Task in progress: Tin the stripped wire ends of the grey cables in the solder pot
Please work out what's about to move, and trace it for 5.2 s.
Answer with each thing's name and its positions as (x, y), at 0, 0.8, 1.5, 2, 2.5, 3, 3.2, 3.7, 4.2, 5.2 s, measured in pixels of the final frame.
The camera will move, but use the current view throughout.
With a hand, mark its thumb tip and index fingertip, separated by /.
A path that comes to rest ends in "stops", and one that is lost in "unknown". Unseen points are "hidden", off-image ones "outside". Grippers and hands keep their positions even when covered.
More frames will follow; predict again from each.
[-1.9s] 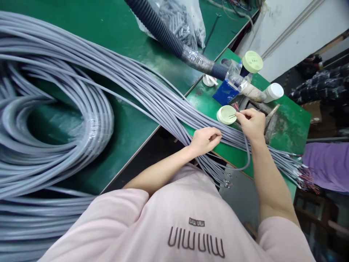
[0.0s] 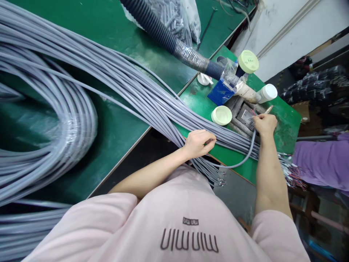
grey cable with stripped wire ends: (252, 146) (239, 177) (240, 187) (232, 204) (227, 195) (226, 191) (225, 188) (267, 178) (276, 136) (297, 136)
left hand: (214, 141)/(215, 142) (242, 162)/(238, 154) (245, 174)/(245, 165) (244, 195)/(241, 193) (236, 185)/(233, 181) (233, 177)/(232, 174) (232, 169)/(232, 169) (235, 171)/(234, 167) (229, 178)/(230, 173) (228, 170)/(232, 160)
right hand: (255, 117)/(256, 117) (245, 157)/(243, 161) (246, 177)/(246, 167) (245, 177)/(241, 178) (247, 170)/(245, 174) (245, 171)/(242, 173) (243, 175)/(244, 171) (255, 157)/(258, 148) (245, 105)/(241, 105) (275, 112)/(268, 113)

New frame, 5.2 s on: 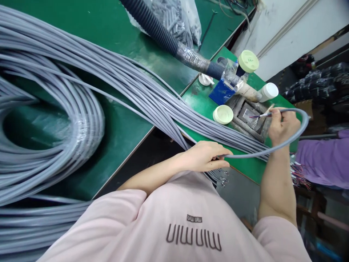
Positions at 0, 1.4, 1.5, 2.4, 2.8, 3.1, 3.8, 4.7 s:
grey cable with stripped wire ends: (299, 133) (248, 193) (242, 194) (233, 191) (231, 194) (231, 195) (256, 162) hidden
left hand: (230, 167)/(234, 158) (242, 163)/(242, 158) (243, 167)/(242, 164) (245, 174)/(235, 179) (246, 171)/(237, 178) (247, 173)/(238, 179) (240, 164)/(240, 155) (255, 163)/(254, 143)
right hand: (276, 110)/(270, 111) (239, 174)/(242, 170) (236, 179)/(239, 176) (232, 186)/(232, 185) (230, 187)/(229, 185) (230, 188)/(228, 184) (229, 197)/(226, 185) (301, 196)/(296, 189)

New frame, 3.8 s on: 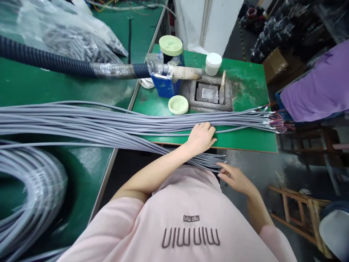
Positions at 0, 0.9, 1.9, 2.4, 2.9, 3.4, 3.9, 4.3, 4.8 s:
grey cable with stripped wire ends: hidden (247, 151) (231, 174) (229, 179) (228, 182) (221, 156) (220, 157) (211, 148) (212, 132)
left hand: (216, 139)/(214, 132) (222, 132)/(219, 114) (226, 141)/(228, 139) (223, 146)/(223, 145) (221, 154)/(223, 153) (221, 144)/(216, 144) (223, 145)/(221, 144) (205, 129)/(204, 131) (194, 134)/(195, 134)
right hand: (221, 174)/(216, 164) (277, 139)/(273, 135) (230, 155)/(223, 152) (225, 162)/(216, 159) (223, 163)/(212, 160) (220, 153)/(224, 138) (225, 146)/(223, 137) (208, 127)/(209, 131) (181, 98)/(188, 101)

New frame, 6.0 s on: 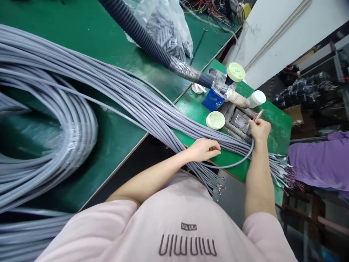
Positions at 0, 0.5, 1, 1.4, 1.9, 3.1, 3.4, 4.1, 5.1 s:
grey cable with stripped wire ends: (250, 151) (250, 152) (250, 152) (250, 152) (235, 173) (227, 186) (228, 189) (222, 196) (220, 190)
left hand: (220, 153)/(219, 153) (219, 153)/(219, 153) (220, 153)/(219, 153) (220, 152)/(220, 153) (230, 155)/(230, 147) (236, 167)/(235, 166) (238, 174)/(236, 174) (235, 181)/(233, 182) (232, 176)/(228, 173)
right hand: (250, 121)/(253, 126) (247, 121)/(249, 125) (247, 121)/(248, 125) (248, 121)/(251, 126) (238, 147)/(239, 153) (238, 169)/(237, 165) (238, 164)/(236, 161) (234, 166)/(230, 169) (235, 161)/(235, 165)

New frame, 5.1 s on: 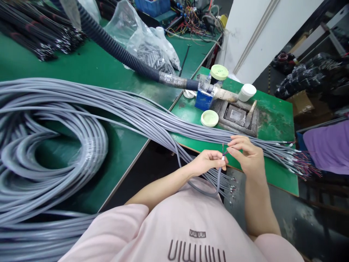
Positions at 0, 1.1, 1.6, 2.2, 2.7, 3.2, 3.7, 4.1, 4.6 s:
grey cable with stripped wire ends: (219, 179) (263, 155) (252, 124) (231, 122) (245, 113) (253, 115) (248, 117) (249, 158) (235, 180)
left hand: (227, 164)/(226, 164) (221, 157)/(226, 154) (218, 160)/(224, 160) (216, 157)/(221, 158) (214, 157)/(218, 155) (213, 151)/(217, 143) (214, 150)/(217, 143) (224, 143)/(231, 147) (232, 155)/(234, 161)
right hand: (229, 149)/(230, 153) (245, 140)/(239, 134) (228, 107)/(224, 107) (212, 108)/(211, 108) (226, 100)/(226, 100) (248, 103)/(247, 103) (245, 105)/(244, 105) (240, 144)/(236, 136) (236, 169)/(232, 168)

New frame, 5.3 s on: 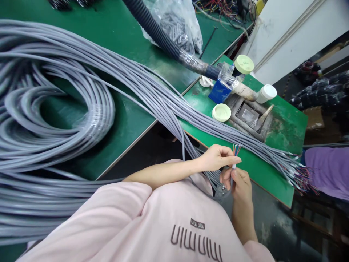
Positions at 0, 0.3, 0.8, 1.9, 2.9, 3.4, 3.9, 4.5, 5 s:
grey cable with stripped wire ends: (231, 183) (230, 183) (229, 181) (248, 156) hidden hidden hidden hidden hidden
grey cable with stripped wire ends: hidden hidden hidden hidden (219, 182) (223, 179) (223, 179) (222, 179) (224, 173)
left hand: (243, 160)/(233, 164) (241, 160)/(231, 163) (239, 159)/(229, 161) (231, 152)/(230, 148) (239, 167)/(229, 167) (236, 148)/(231, 149) (237, 153)/(230, 155) (238, 155)/(233, 157) (233, 151)/(228, 152)
right hand: (233, 171)/(225, 179) (232, 170)/(223, 178) (229, 168)/(221, 178) (282, 173)/(272, 160) (223, 167)/(217, 178) (224, 169)/(216, 173) (223, 171)/(214, 177) (223, 170)/(214, 176) (222, 164)/(227, 156)

